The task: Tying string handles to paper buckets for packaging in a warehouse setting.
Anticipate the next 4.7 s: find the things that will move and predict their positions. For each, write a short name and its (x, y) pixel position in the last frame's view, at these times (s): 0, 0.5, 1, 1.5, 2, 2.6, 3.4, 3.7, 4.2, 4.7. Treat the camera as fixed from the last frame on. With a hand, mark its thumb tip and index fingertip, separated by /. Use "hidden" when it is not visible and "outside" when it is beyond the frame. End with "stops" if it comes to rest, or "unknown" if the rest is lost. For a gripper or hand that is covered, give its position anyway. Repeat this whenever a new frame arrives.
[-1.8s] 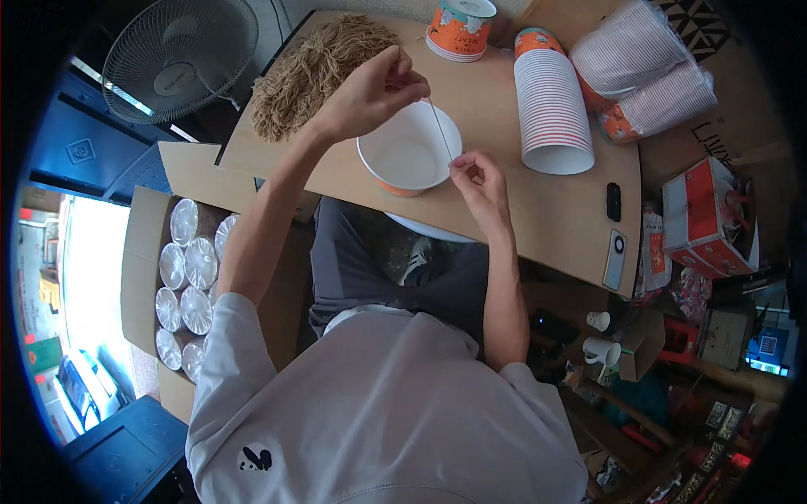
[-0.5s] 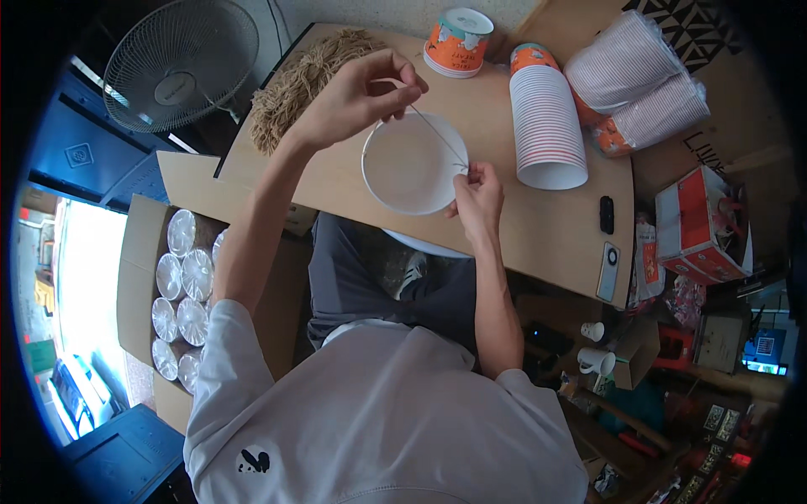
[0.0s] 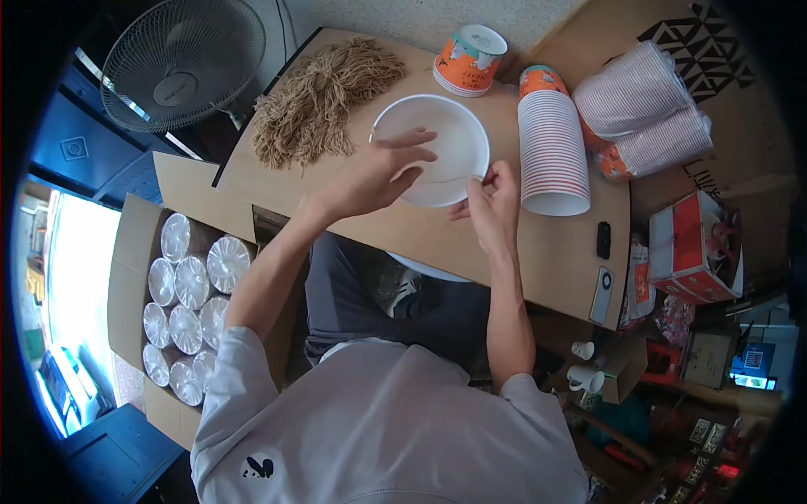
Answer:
orange paper bucket: (431, 149) (435, 148) (452, 157) (535, 108) (483, 2) (480, 40) (474, 53) stops
piece of tan twine: (444, 180) (434, 173) (441, 225) (455, 108) hidden hidden hidden hidden hidden hidden
orange paper bucket: (556, 202) (556, 202) (556, 202) (556, 202) (556, 202) (556, 202) (556, 202) (554, 201) (551, 200) (527, 251)
left hand: (416, 175)/(430, 160) (398, 136)/(375, 114) (400, 152)/(401, 133) (401, 168)/(401, 123) (385, 198)/(383, 168) (386, 214)/(391, 183) (406, 215)/(413, 188) (468, 209)/(473, 192) (551, 185)/(554, 180) (501, 170)/(502, 164)
right hand: (471, 177)/(478, 178) (465, 192)/(476, 188) (507, 210)/(514, 158) (573, 123)/(562, 110) outside (485, 33)/(528, 19) (589, 161)/(601, 163) (581, 204)/(591, 200) (579, 202)/(582, 195) (579, 230)/(586, 219)

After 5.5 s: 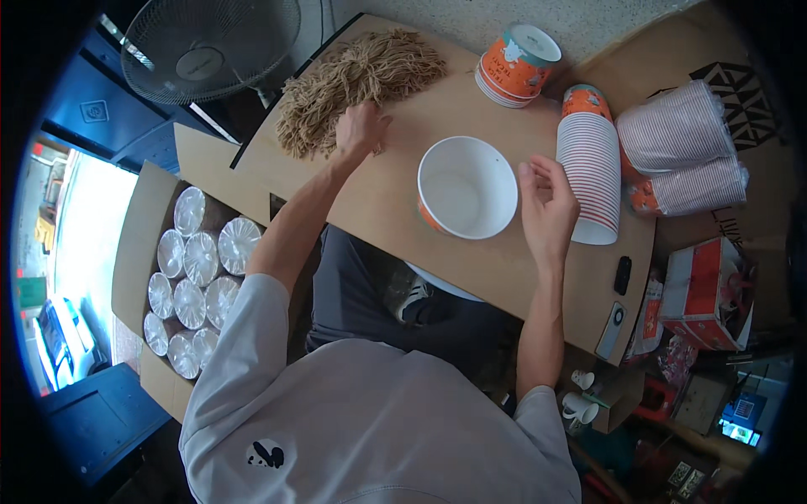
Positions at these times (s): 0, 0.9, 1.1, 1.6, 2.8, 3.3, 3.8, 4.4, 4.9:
orange paper bucket: (465, 189) (465, 189) (465, 189) (465, 189) (489, 214) (478, 216) (468, 209) (470, 207) (472, 198)
piece of tan twine: hidden (365, 131) (377, 142) (407, 231) (517, 271) (511, 272) (499, 302) (484, 209) (483, 263)
left hand: (384, 118)/(372, 119) (371, 119)/(372, 126) (376, 132)/(382, 139) (435, 267)/(440, 266) (461, 189)/(475, 179) (440, 198)/(453, 189) (456, 213)/(461, 202) (471, 211)/(470, 197) (480, 207)/(477, 191)
right hand: (522, 167)/(532, 160) (368, 138)/(366, 145) (362, 169)/(358, 180) (479, 264)/(466, 256) (562, 208)/(549, 196) (538, 218)/(532, 217) (499, 209)/(495, 207) (482, 216)/(484, 202) (502, 206)/(492, 195)

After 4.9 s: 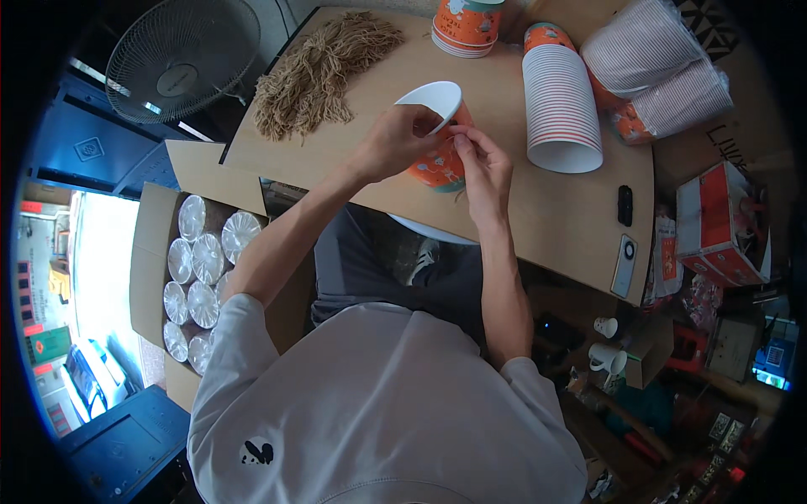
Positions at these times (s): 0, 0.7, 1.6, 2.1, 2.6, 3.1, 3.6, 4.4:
orange paper bucket: (434, 136) (422, 120) (437, 115) stops
piece of tan twine: (458, 195) (459, 199) (467, 197) (469, 197) (456, 155) (457, 150) (459, 146) (484, 203)
left hand: (441, 140)/(439, 129) (459, 137)/(453, 123) (476, 153)/(479, 145) (469, 149)/(455, 152) (458, 148)/(456, 136) (456, 147)/(454, 135) (453, 138)/(451, 134) (460, 145)/(461, 123)
right hand: (462, 134)/(451, 128) (468, 143)/(471, 121) (498, 152)/(492, 149) (475, 157)/(477, 151) (465, 148)/(466, 150) (458, 145)/(457, 146) (457, 148)/(458, 147) (479, 122)/(472, 128)

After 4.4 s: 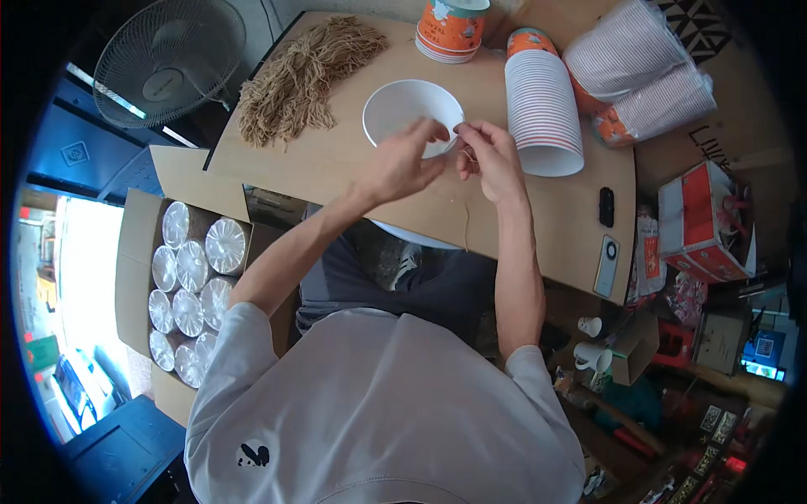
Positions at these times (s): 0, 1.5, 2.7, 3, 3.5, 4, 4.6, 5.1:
piece of tan twine: (465, 208) (467, 202) (476, 192) (470, 199) (441, 213) stops
left hand: (441, 150)/(441, 128) (459, 154)/(458, 149) (456, 157)/(453, 150) (459, 157)/(453, 152) (450, 168)/(446, 160) (445, 166)/(444, 160) (440, 163)/(440, 154) (440, 160)/(441, 147)
right hand: (460, 128)/(453, 134) (463, 166)/(465, 162) (478, 166)/(469, 161) (469, 166)/(459, 167) (462, 161)/(462, 157) (456, 160)/(454, 155) (453, 163)/(453, 161) (454, 154)/(448, 158)

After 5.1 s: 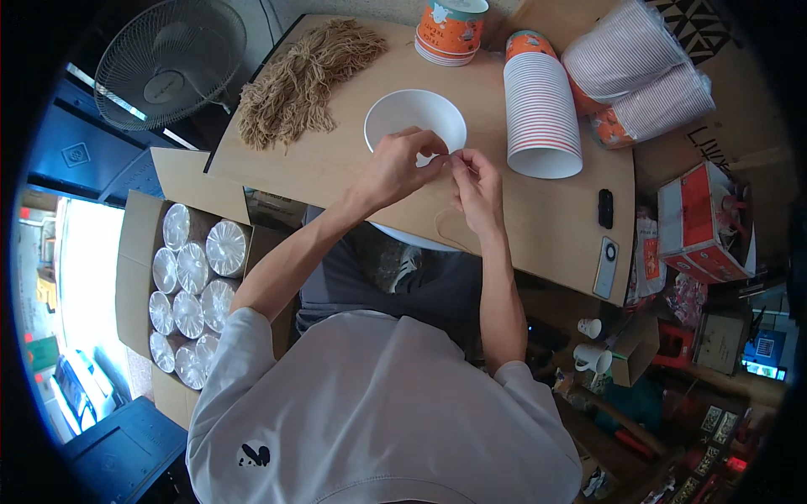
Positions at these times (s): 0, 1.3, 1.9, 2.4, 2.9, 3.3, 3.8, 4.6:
piece of tan twine: (440, 215) (445, 213) (445, 215) (446, 214) (444, 213) (446, 213) (445, 214) (475, 167)
left hand: (440, 163)/(441, 150) (433, 152)/(427, 154) (431, 159)/(428, 155) (434, 162)/(430, 157) (434, 167)/(429, 159) (435, 174)/(430, 165) (434, 181)/(434, 170) (451, 176)/(456, 167)
right hand: (454, 157)/(448, 162) (444, 160)/(440, 161) (443, 165)/(441, 161) (449, 159)/(446, 162) (450, 154)/(446, 159) (454, 153)/(448, 158) (457, 154)/(454, 156) (497, 136)/(503, 135)

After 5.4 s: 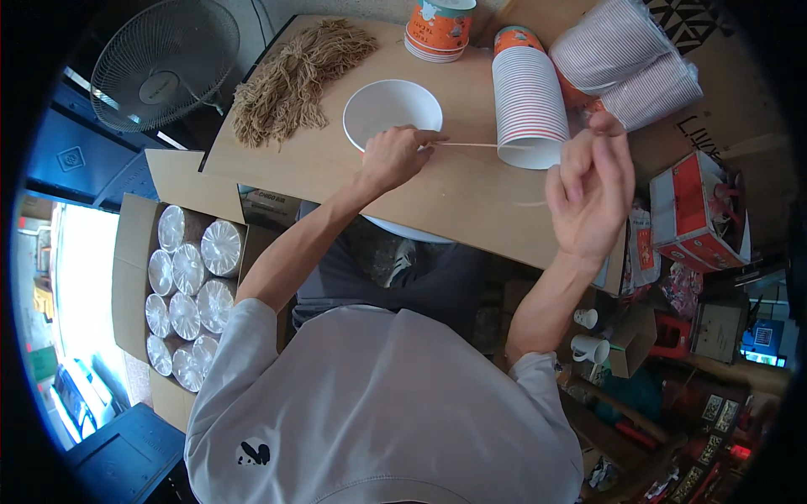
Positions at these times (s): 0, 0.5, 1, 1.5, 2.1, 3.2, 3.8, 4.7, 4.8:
orange paper bucket: (392, 121) (403, 125) (408, 134) (417, 132) (390, 129) (392, 130) (388, 132) (389, 140) (387, 140)
piece of tan twine: (492, 145) (499, 125) (501, 108) (508, 112) (436, 142) (428, 145) (430, 132) (423, 157) (423, 154)
left hand: (433, 151)/(441, 143) (445, 153)/(451, 148) (468, 147)/(464, 118) (375, 162)/(386, 163) (404, 163)/(406, 154) (413, 168)/(418, 156) (415, 146)/(411, 142) (435, 143)/(462, 120) (438, 143)/(457, 124)
right hand: (602, 142)/(590, 116) (591, 91)/(592, 75) (592, 76)/(576, 43) (604, 79)/(595, 68) (456, 168)/(458, 165) (418, 171)/(421, 165) (431, 159)/(438, 150) (424, 164)/(428, 155) (424, 164)/(428, 156)

